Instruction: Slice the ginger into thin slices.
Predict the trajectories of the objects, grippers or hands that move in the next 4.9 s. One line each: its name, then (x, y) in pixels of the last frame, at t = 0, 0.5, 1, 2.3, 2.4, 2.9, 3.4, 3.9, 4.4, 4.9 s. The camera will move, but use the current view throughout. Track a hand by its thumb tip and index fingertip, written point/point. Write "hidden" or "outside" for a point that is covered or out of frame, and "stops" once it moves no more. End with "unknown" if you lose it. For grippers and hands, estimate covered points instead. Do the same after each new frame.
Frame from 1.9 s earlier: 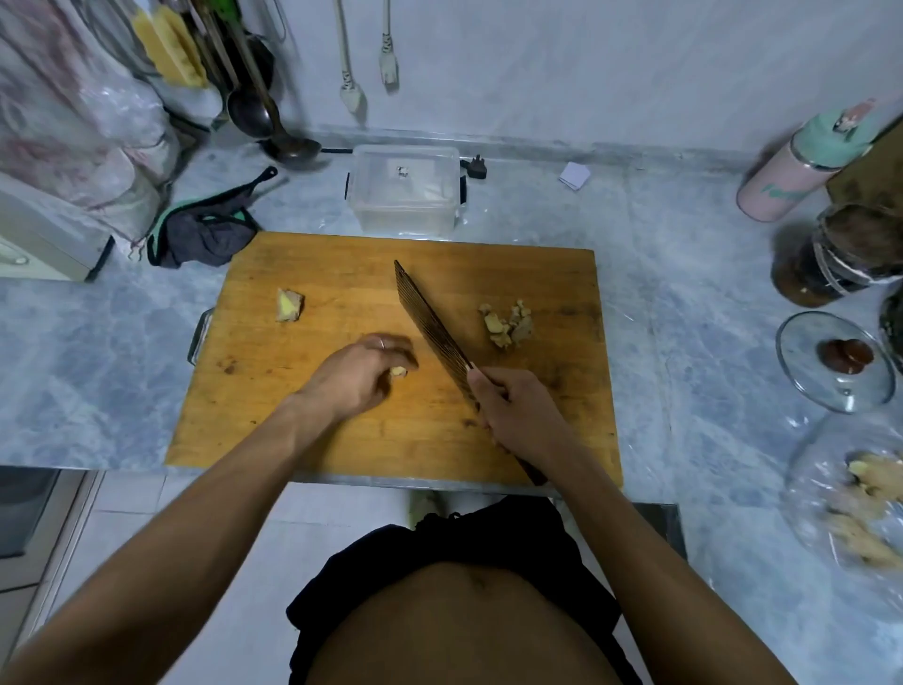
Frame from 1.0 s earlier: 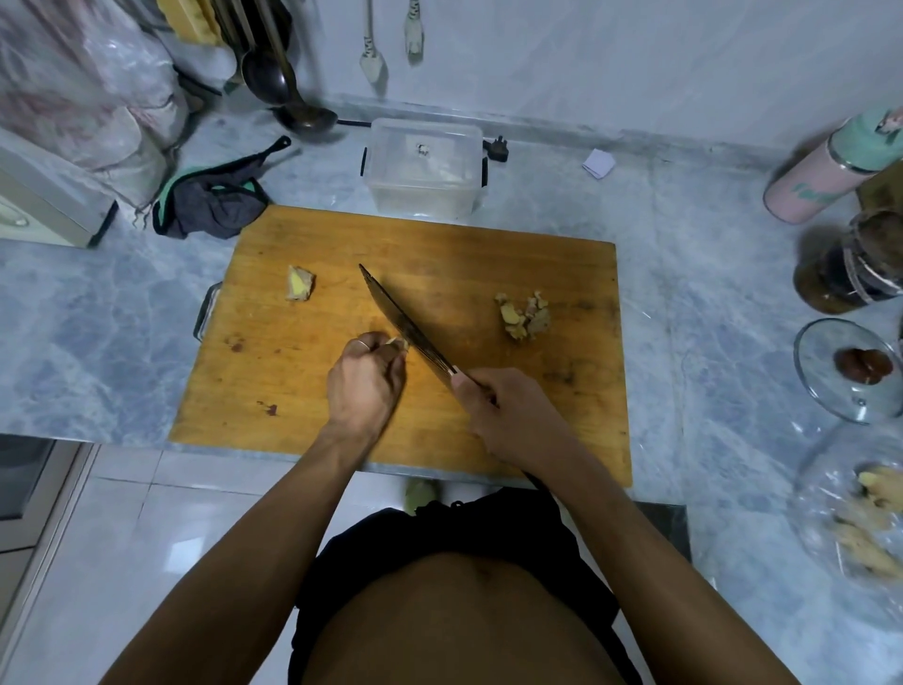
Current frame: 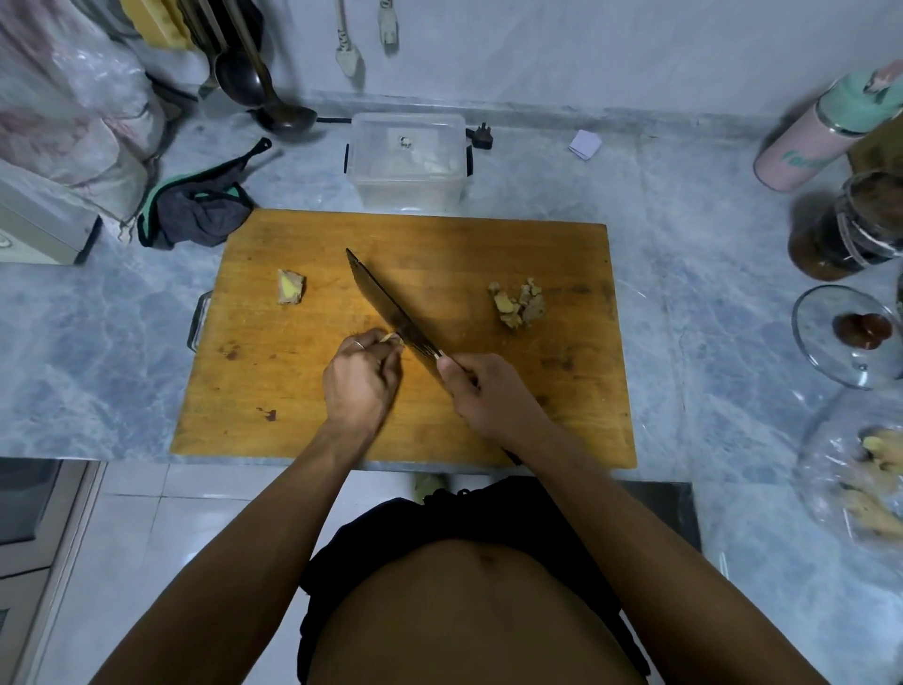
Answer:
dark kitchen knife: (418, 340) (485, 327) (476, 330) (401, 323) (400, 320) (408, 327) (399, 334) (388, 335) (393, 332) (392, 329)
ginger piece: (391, 339) (397, 342) (396, 346) (354, 347) (359, 342) stops
left hand: (390, 354)/(393, 345) (390, 357)/(392, 344) (398, 351)/(395, 336) (355, 345)/(346, 346) (356, 340)/(349, 341) (365, 362)/(369, 348) (374, 354)/(369, 343) (376, 350)/(370, 346) (379, 344)/(371, 339) (376, 351)/(369, 346)
right hand: (439, 358)/(458, 397) (502, 345)/(499, 381) (497, 355)/(489, 377) (425, 337)/(440, 372) (425, 332)/(438, 364) (428, 321)/(446, 365) (421, 331)/(448, 372) (411, 342)/(439, 380) (417, 339)/(443, 375) (415, 337)/(443, 373)

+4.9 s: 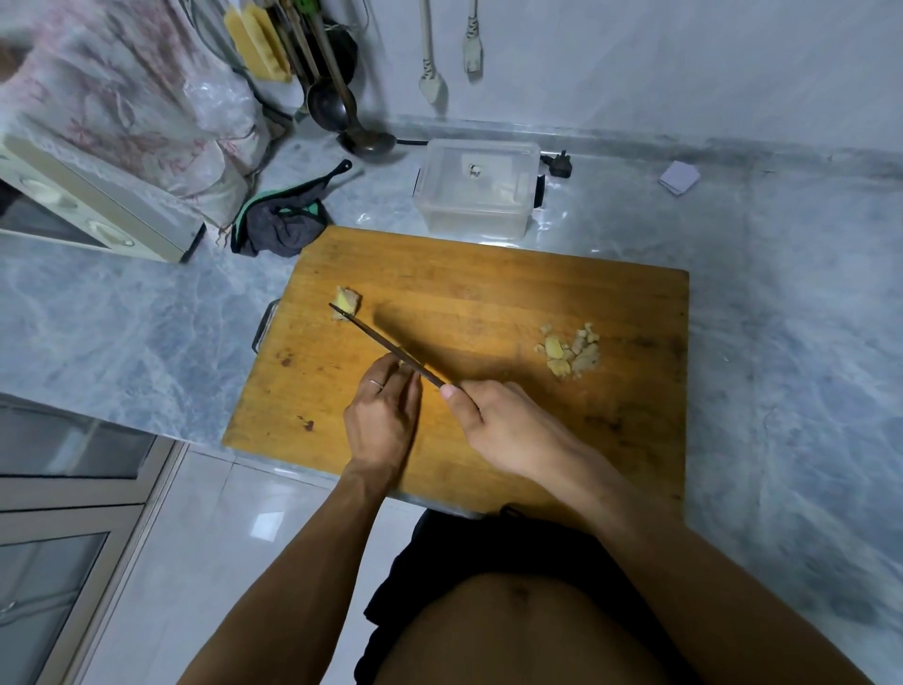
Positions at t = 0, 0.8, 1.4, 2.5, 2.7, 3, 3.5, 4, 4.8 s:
dark kitchen knife: (419, 369) (427, 360) (439, 366) (425, 368) (416, 363) (426, 365) (424, 367) (432, 372) (421, 368)
right hand: (441, 380)/(464, 422) (448, 362)/(482, 403) (459, 366)/(485, 409) (446, 375)/(475, 416) (436, 368)/(464, 409) (446, 369)/(481, 410) (444, 371)/(474, 412) (453, 373)/(487, 415) (442, 373)/(472, 416)

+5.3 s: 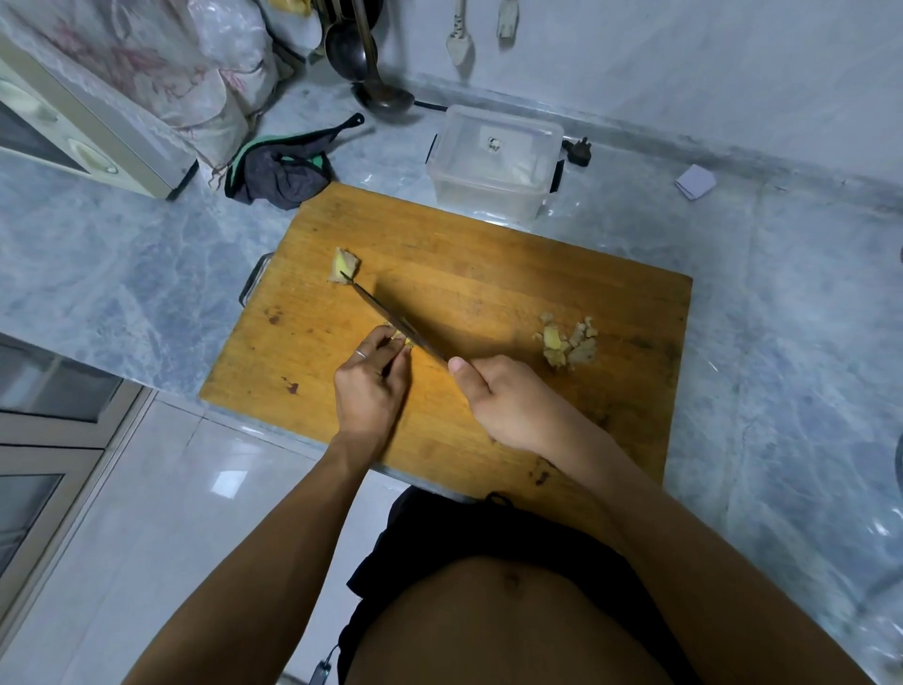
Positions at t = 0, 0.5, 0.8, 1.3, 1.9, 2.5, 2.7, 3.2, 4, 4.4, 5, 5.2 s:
dark kitchen knife: (429, 349) (427, 343) (435, 348) (429, 349) (410, 342) (418, 346) (422, 345) (433, 354) (424, 351) (431, 358) (422, 350) (434, 351)
right hand: (448, 354)/(475, 401) (448, 349)/(468, 395) (457, 349)/(483, 399) (451, 355)/(481, 401) (431, 350)/(457, 395) (439, 358)/(459, 401) (442, 354)/(465, 400) (458, 358)/(488, 407) (447, 360)/(476, 407) (454, 366)/(481, 414) (443, 361)/(467, 406) (458, 354)/(483, 405)

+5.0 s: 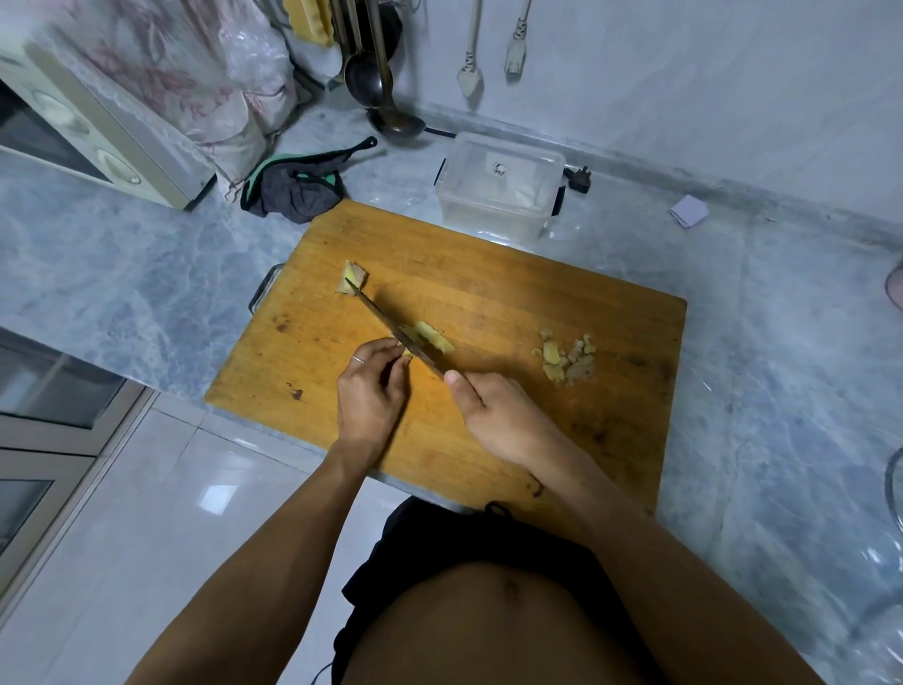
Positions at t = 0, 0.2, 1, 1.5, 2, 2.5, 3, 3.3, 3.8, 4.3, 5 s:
right hand: (446, 369)/(468, 414) (462, 363)/(484, 413) (448, 371)/(476, 417) (444, 372)/(465, 417) (447, 367)/(472, 412) (450, 373)/(474, 420) (447, 374)/(470, 422) (442, 372)/(463, 423) (445, 375)/(463, 427) (439, 354)/(452, 408) (435, 370)/(447, 413)

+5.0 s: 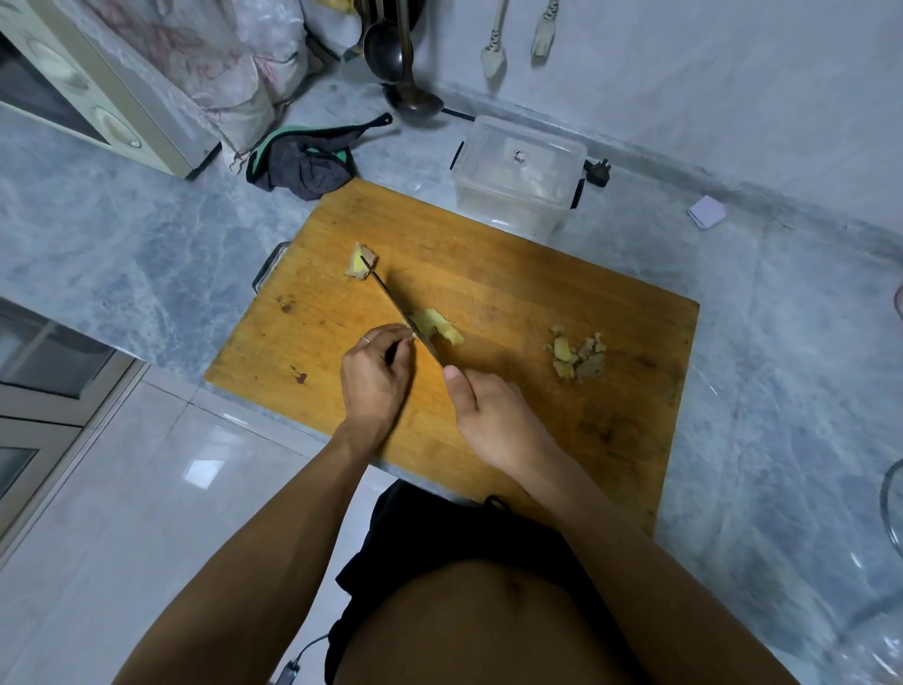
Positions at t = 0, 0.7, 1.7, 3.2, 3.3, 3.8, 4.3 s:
dark kitchen knife: (430, 349) (456, 329) (479, 350) (460, 279) (464, 282) (476, 308) (478, 334)
ginger piece: (416, 329) (429, 333) (357, 278) hidden hidden (329, 322) (329, 322)
ginger piece: (361, 261) (361, 261) (361, 261) (361, 261) (365, 260) (414, 307) (429, 329)
left hand: (401, 341)/(407, 332) (359, 343)/(368, 330) (373, 273)/(374, 264) (356, 275)/(356, 264) (370, 271)/(364, 252) (413, 318)/(411, 298) (428, 330)/(425, 325)
right hand: (448, 362)/(459, 407) (479, 353)/(505, 393) (500, 388)/(511, 339) (477, 300)/(478, 337) (483, 301)/(485, 341) (493, 324)/(485, 355) (498, 341)/(490, 377)

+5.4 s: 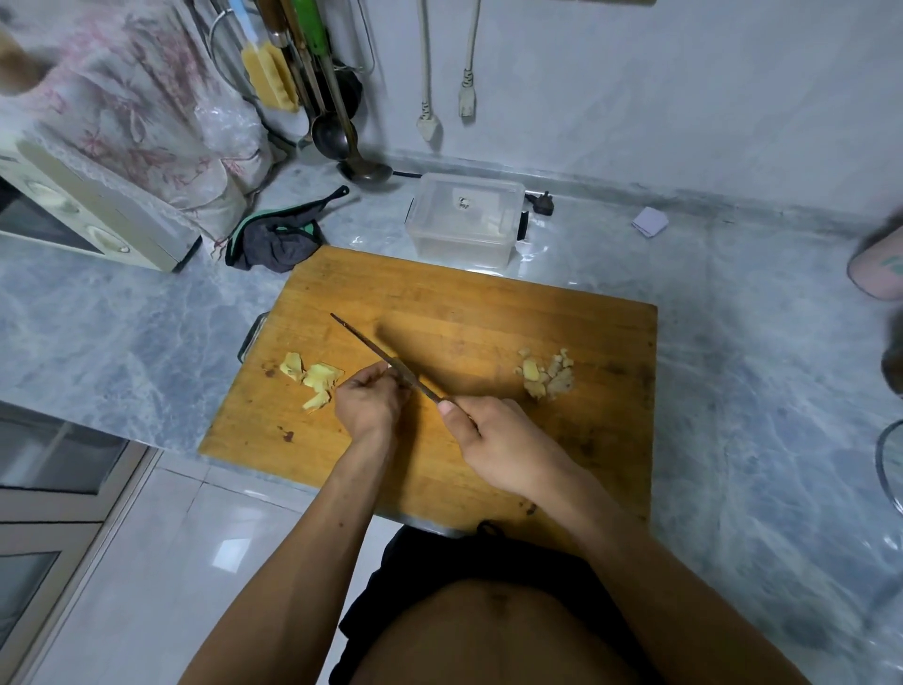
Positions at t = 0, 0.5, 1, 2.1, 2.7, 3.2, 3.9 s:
right hand: (439, 397)/(454, 438) (437, 393)/(452, 435) (434, 392)/(449, 434) (431, 390)/(452, 429) (439, 386)/(455, 425) (448, 380)/(469, 425) (442, 389)/(470, 430)

